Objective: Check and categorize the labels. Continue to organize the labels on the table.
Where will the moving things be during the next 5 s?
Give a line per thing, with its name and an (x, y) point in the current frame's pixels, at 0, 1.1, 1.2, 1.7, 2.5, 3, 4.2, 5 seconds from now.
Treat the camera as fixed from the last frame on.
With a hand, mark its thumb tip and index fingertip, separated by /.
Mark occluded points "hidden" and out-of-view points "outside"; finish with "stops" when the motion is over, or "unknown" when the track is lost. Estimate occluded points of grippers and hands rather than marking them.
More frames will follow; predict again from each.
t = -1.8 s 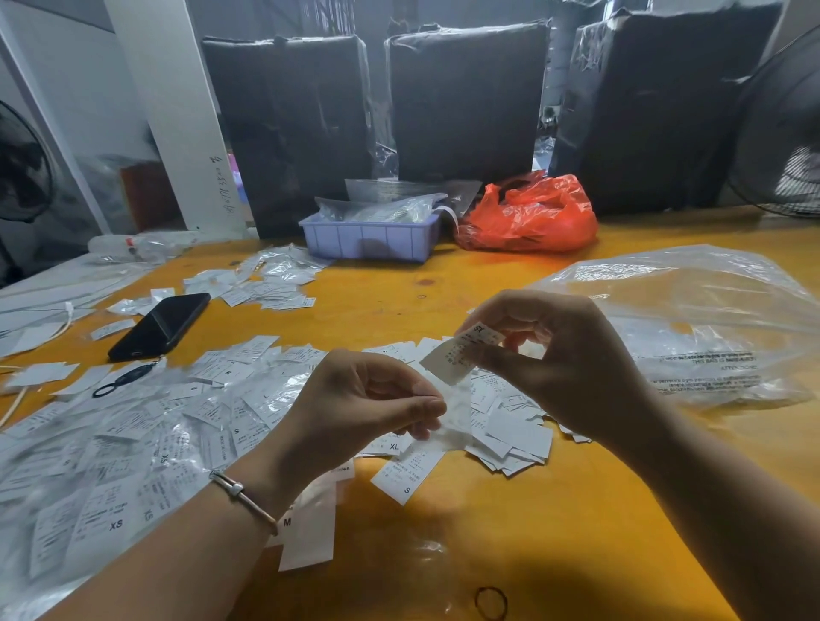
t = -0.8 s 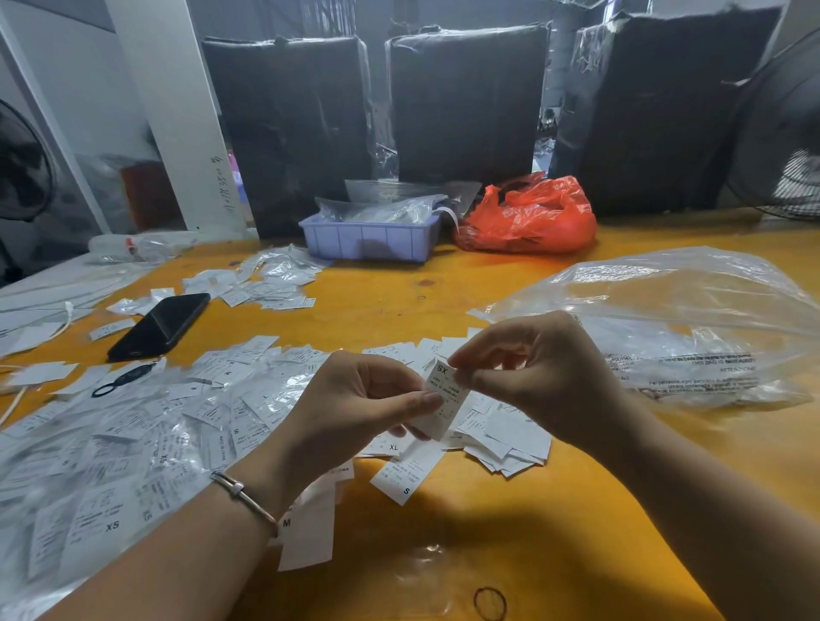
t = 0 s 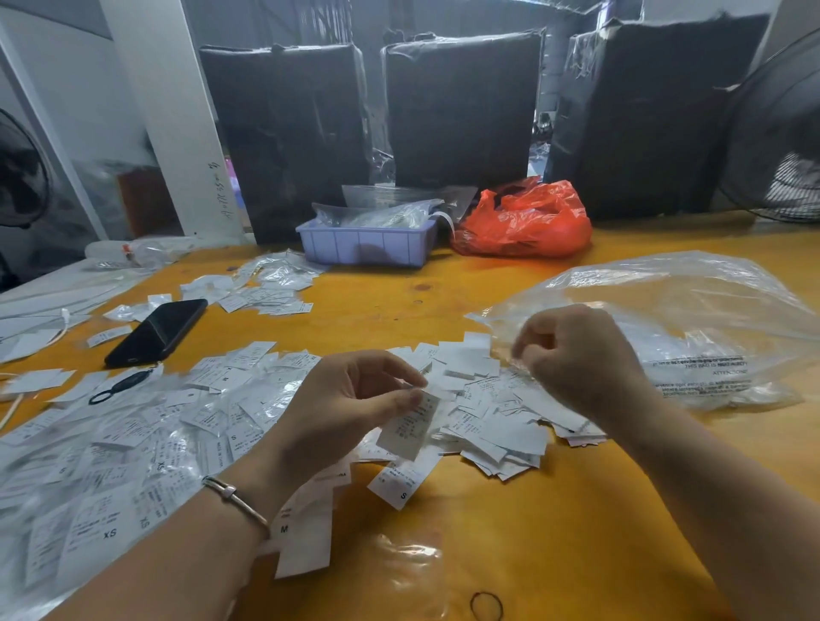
small clear plastic pouch: hidden hidden hidden hidden (442, 397) (403, 378) (410, 396) (409, 408)
white size label (XS): hidden hidden hidden hidden hidden (485, 401) (482, 409) (465, 352)
left hand: (422, 393)/(424, 387) (365, 383)/(378, 361) (371, 383)/(383, 361) (381, 381)/(394, 363) (432, 406)/(433, 357) (418, 384)/(411, 396) (409, 401)/(410, 373) (424, 391)/(411, 385)
right hand: (529, 347)/(507, 356) (617, 334)/(617, 346) (615, 326)/(617, 335) (588, 337)/(586, 346) (446, 366)/(461, 410) (564, 318)/(565, 344) (476, 401)/(488, 405) (486, 362)/(465, 321)

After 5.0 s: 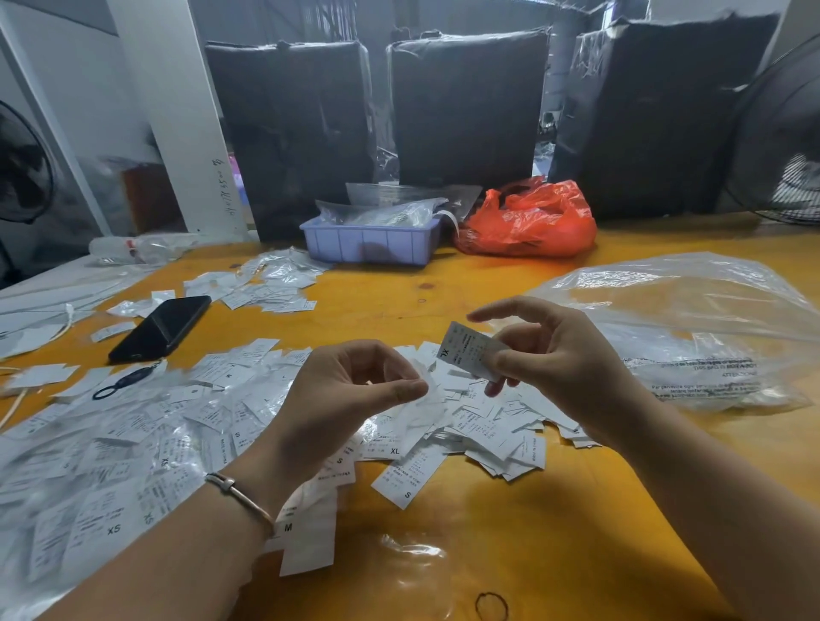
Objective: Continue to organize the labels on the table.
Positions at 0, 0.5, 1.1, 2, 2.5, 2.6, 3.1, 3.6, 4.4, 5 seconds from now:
small clear plastic pouch: (414, 407) (416, 407) (417, 401) (421, 419) (425, 423) (424, 423) (415, 425) (359, 418) hidden hidden
white size label (XS): (471, 351) (454, 344) (443, 351) (447, 382) (438, 393) (435, 399) (416, 423) (354, 415) hidden hidden
left hand: (430, 390)/(416, 384) (429, 398)/(426, 395) (438, 410)/(432, 404) (440, 407)/(431, 404) (439, 406)/(439, 402) (437, 404)/(435, 403) (439, 401)/(439, 395) (366, 362)/(371, 377) (359, 367)/(367, 350) (428, 404)/(439, 371)
right hand: (491, 362)/(471, 320) (479, 353)/(478, 334) (465, 347)/(467, 338) (470, 376)/(462, 371) (459, 377)/(448, 360) (459, 380)/(443, 369) (445, 395)/(435, 393) (543, 344)/(526, 330) (608, 314)/(609, 336) (449, 376)/(464, 420)

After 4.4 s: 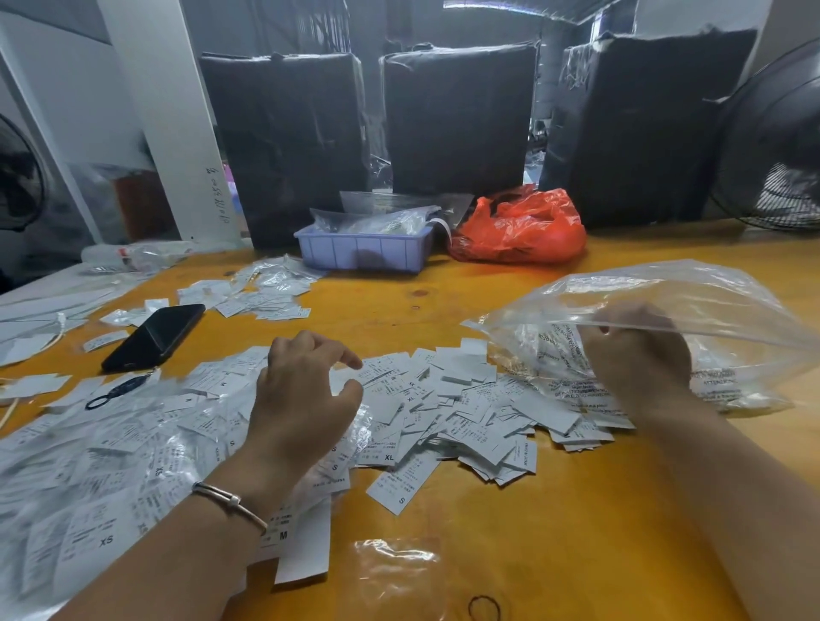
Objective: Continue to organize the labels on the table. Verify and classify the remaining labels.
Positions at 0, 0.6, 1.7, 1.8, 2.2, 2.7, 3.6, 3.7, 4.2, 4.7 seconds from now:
small clear plastic pouch: hidden (439, 404) (384, 402) (385, 402) (392, 398) (402, 389) (411, 407) (410, 409) (415, 419) (415, 432)
white size label (S): hidden hidden (489, 456) (489, 456) (493, 450) (483, 436) (463, 366) (460, 374) (475, 392) (442, 381)
left hand: (354, 374)/(361, 358) (421, 410)/(432, 377) (383, 398)/(393, 360) (389, 395)/(393, 360) (405, 400)/(404, 384) (409, 392)/(409, 387) (426, 404)/(415, 399) (426, 406)/(416, 402) (431, 417)/(420, 413) (433, 407)/(425, 413)
right hand: (596, 320)/(598, 342) (441, 383)/(456, 425) (485, 439)/(490, 440) (484, 446)/(501, 441) (465, 471)/(500, 426) (487, 461)/(490, 424) (464, 371)/(463, 368) (462, 381)/(459, 378) (478, 391)/(473, 396) (461, 364)/(458, 347)

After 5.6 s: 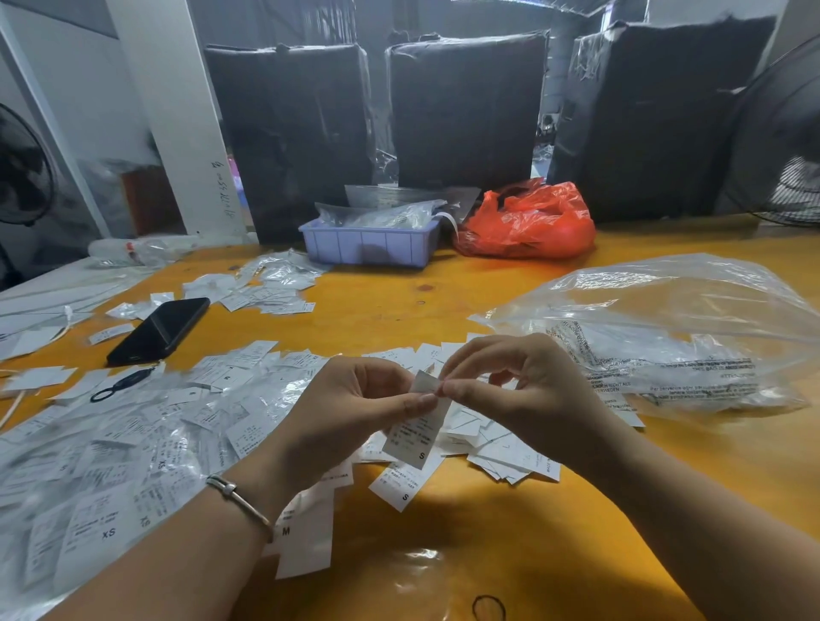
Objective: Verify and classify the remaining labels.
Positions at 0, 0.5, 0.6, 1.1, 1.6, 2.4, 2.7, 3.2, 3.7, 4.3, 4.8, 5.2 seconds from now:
small clear plastic pouch: (416, 424) (395, 424) (381, 412) hidden hidden hidden hidden hidden hidden hidden hidden hidden
white size label (S): (418, 421) (394, 421) (379, 410) hidden hidden hidden hidden hidden hidden hidden hidden hidden
small clear plastic pouch: hidden hidden hidden hidden hidden (437, 406) (437, 402) (393, 404) (401, 409) (410, 410) (434, 414) (426, 407)
white size label (XS): hidden hidden hidden hidden hidden hidden hidden (449, 437) (478, 369) (449, 409) (468, 359) (479, 310)
left hand: (434, 398)/(431, 408) (421, 383)/(425, 378) (398, 372)/(405, 366) (300, 382)/(334, 383) (325, 370)/(361, 373) (451, 435)/(448, 346) (415, 396)/(426, 392) (397, 393)/(392, 372) (402, 397)/(404, 396) (423, 386)/(415, 389) (431, 427)/(428, 420) (432, 420)/(422, 409)
right hand: (446, 382)/(438, 388) (476, 354)/(472, 365) (509, 358)/(513, 375) (594, 359)/(610, 364) (614, 353)/(606, 346) (454, 384)/(455, 402) (463, 363)/(464, 393) (454, 424)/(458, 422) (488, 346)/(489, 354) (433, 400)/(428, 400) (468, 376)/(454, 339) (474, 342)/(472, 268)

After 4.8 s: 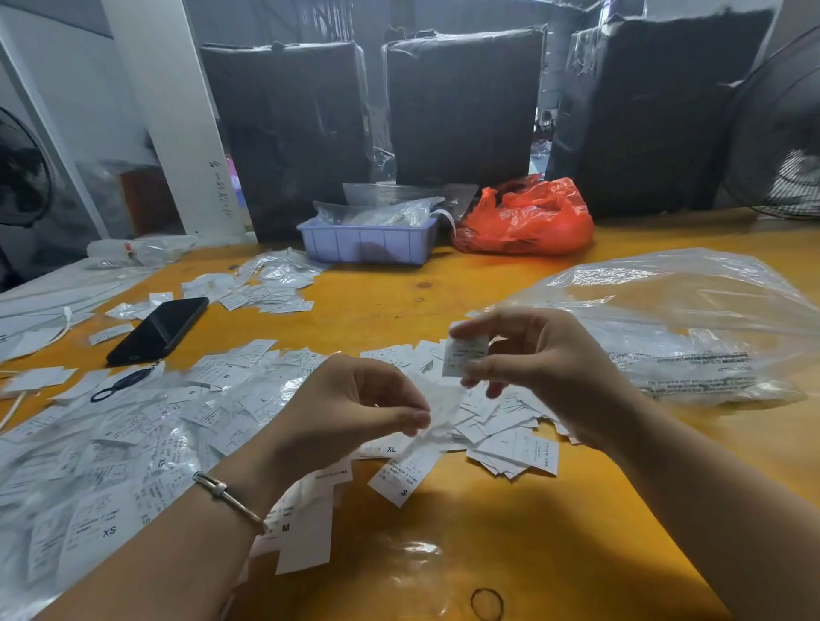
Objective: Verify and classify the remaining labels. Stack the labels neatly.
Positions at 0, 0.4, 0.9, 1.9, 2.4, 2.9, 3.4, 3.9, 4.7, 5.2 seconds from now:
small clear plastic pouch: (432, 410) (424, 403) (417, 391) (428, 420) (421, 425) (420, 414) (402, 426) (364, 401) hidden hidden
white size label (XS): (465, 355) (475, 306) (444, 334) (457, 363) (441, 377) (422, 402) (402, 425) (363, 399) hidden hidden
left hand: (429, 423)/(426, 415) (429, 415)/(420, 404) (433, 411)/(422, 404) (434, 419)/(430, 411) (434, 404)/(434, 406) (432, 404)/(429, 403) (429, 403)/(421, 404) (385, 367)/(390, 375) (329, 382)/(347, 378) (357, 383)/(369, 375)
right hand: (465, 371)/(451, 334) (470, 338)/(468, 264) (455, 345)/(442, 326) (477, 361)/(446, 321) (456, 354)/(441, 340) (443, 381)/(438, 379) (431, 403)/(419, 395) (518, 348)/(517, 329) (597, 350)/(603, 356) (614, 340)/(597, 330)

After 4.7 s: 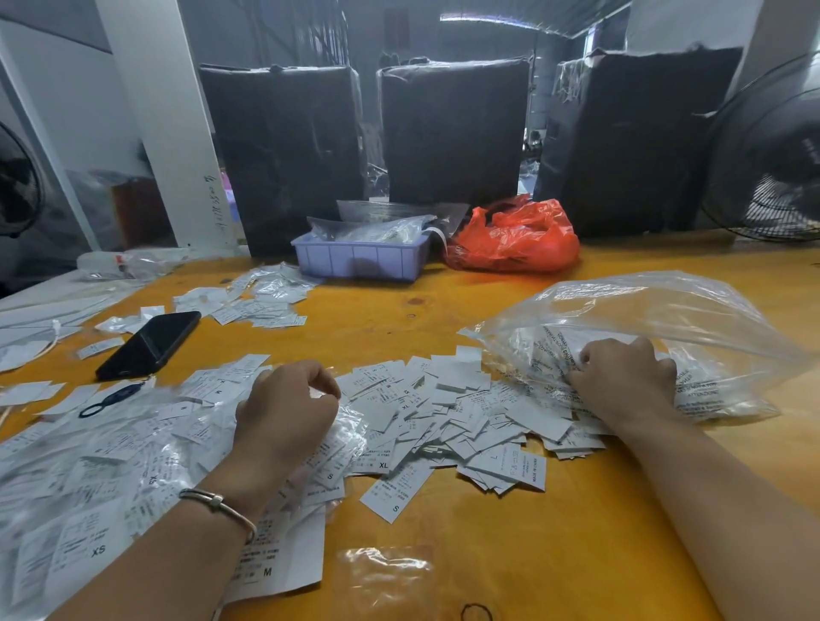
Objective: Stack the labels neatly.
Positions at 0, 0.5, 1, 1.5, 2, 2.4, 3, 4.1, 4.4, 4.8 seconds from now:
small clear plastic pouch: hidden hidden hidden hidden (486, 396) (424, 416) (400, 407) (404, 408) (412, 396) (415, 422)
white size label (L): (511, 464) (511, 464) (511, 464) (511, 464) (511, 464) (511, 464) (520, 468) (434, 434) (443, 418) (440, 402)
left hand: (322, 398)/(340, 394) (350, 399)/(362, 391) (369, 392)/(380, 387) (401, 428)/(415, 401) (410, 419)/(416, 369) (434, 425)/(434, 383) (405, 402)/(389, 398) (422, 401)/(408, 402) (414, 392)/(410, 403) (429, 422)/(417, 431)
right hand: (583, 366)/(588, 373) (599, 357)/(582, 348) (591, 364)/(571, 349) (587, 348)/(585, 353) (487, 368)/(490, 378) (436, 410)/(439, 397) (506, 487)/(524, 448) (408, 420)/(414, 431) (418, 407)/(434, 420) (420, 391)/(425, 395)

